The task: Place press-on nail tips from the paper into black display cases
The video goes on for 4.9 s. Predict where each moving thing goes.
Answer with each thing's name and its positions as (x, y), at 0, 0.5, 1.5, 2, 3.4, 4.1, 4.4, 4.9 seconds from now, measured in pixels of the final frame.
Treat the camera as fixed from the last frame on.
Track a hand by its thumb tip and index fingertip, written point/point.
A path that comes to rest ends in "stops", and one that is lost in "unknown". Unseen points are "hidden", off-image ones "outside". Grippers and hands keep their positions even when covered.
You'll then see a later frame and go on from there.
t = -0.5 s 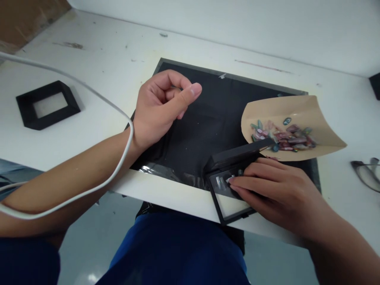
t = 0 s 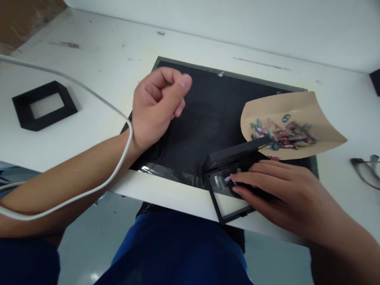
left hand: (186, 75)/(181, 88) (157, 49)/(158, 72) (162, 64)/(166, 85) (176, 65)/(167, 96) (191, 79)/(195, 86) (165, 54)/(164, 82) (175, 54)/(168, 87) (178, 61)/(166, 86)
right hand: (241, 186)/(232, 181) (232, 177)/(229, 179) (262, 172)/(266, 157) (249, 174)/(245, 170) (236, 189)/(229, 181) (242, 187)/(237, 181) (242, 186)/(237, 183) (309, 136)/(297, 126)

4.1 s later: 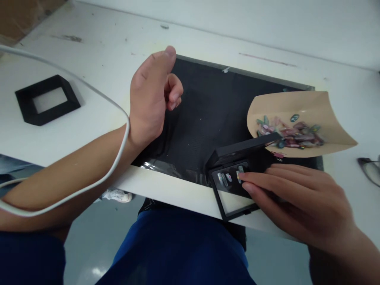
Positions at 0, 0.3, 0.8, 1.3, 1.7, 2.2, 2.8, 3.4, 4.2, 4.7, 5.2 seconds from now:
long gray-blue nail tip: hidden hidden hidden hidden hidden hidden hidden hidden (308, 142) (365, 178) (308, 274)
left hand: (172, 48)/(170, 77) (183, 48)/(173, 83) (184, 56)/(171, 82) (184, 72)/(189, 83) (184, 66)/(186, 80) (181, 63)/(182, 77) (179, 71)/(186, 83) (184, 78)/(192, 89) (186, 74)/(192, 88) (185, 70)/(192, 86) (190, 65)/(198, 87)
right hand: (248, 186)/(243, 179) (249, 184)/(243, 181) (317, 134)/(304, 123) (279, 125)/(268, 115) (283, 126)/(271, 128) (284, 138)/(275, 139) (285, 173)/(269, 137) (289, 158)/(286, 156) (314, 145)/(309, 147) (340, 163)/(357, 168) (301, 274)/(280, 272)

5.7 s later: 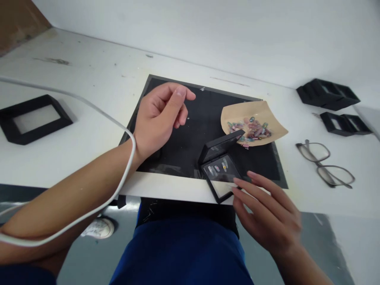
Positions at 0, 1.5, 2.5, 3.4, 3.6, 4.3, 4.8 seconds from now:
left hand: (188, 85)/(195, 101) (198, 101)/(203, 116) (202, 106)/(203, 119) (202, 105)/(202, 116) (199, 103)/(200, 115) (191, 99)/(195, 110) (177, 82)/(197, 112)
right hand: (236, 195)/(233, 192) (220, 178)/(218, 172) (219, 182)/(221, 183) (222, 189)/(221, 186) (226, 187)/(222, 182) (225, 185)/(226, 176) (222, 186)/(225, 186)

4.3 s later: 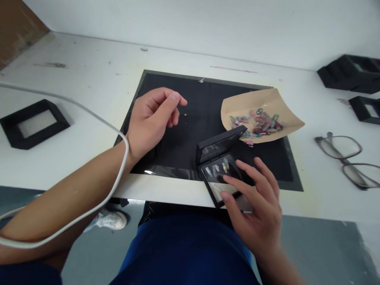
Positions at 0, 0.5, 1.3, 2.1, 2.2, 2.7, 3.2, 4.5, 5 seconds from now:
black hinged display case: (221, 165) (221, 165) (221, 165) (214, 153) (214, 153) (211, 147) stops
small pale pink nail tip: (217, 168) (217, 168) (217, 168) (208, 153) (207, 153) stops
nail tip with yellow decoration: (224, 167) (224, 167) (224, 167) (214, 154) stops
long gray-blue nail tip: hidden hidden (226, 181) (210, 164) (209, 164) (204, 165) stops
long translucent blue nail tip: hidden hidden hidden (242, 116) (242, 116) (255, 110) (257, 124) (247, 151) (256, 154)
left hand: (180, 92)/(186, 106) (152, 72)/(189, 108) (195, 119)/(196, 119) (196, 136)/(196, 135) (196, 136)/(196, 135) (171, 114)/(181, 99) (206, 163)/(213, 136) (220, 168)/(217, 164) unknown
right hand: (225, 188)/(226, 178) (222, 189)/(225, 189) (331, 131)/(343, 113) (250, 114)/(244, 115) (250, 114)/(245, 115) (261, 108)/(256, 108) (266, 116)/(265, 113) (249, 140)/(244, 140) unknown

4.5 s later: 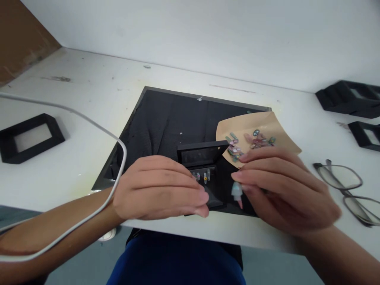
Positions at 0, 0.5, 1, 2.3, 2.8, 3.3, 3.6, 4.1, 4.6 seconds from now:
long translucent blue nail tip: (237, 191) (246, 197) (256, 204) (220, 204) (225, 215) (233, 212) (237, 202) (238, 204) (236, 197)

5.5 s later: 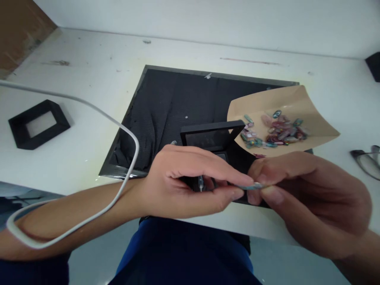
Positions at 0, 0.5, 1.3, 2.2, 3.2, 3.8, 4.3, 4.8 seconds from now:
long translucent blue nail tip: (252, 186) (248, 176) (236, 188) (216, 183) hidden hidden hidden hidden
left hand: (246, 194)/(262, 188) (244, 193)/(240, 180) (230, 184)/(204, 197) (224, 213)/(187, 205) (238, 249)/(194, 216) (212, 189)/(179, 203) (213, 192)/(181, 204) (212, 193)/(180, 206)
right hand: (255, 187)/(261, 188) (255, 182)/(259, 180) (243, 184)/(248, 192) (223, 193)/(220, 189) (207, 188)/(202, 180) (259, 184)/(241, 167) (244, 177)/(235, 173) (244, 174)/(245, 177)

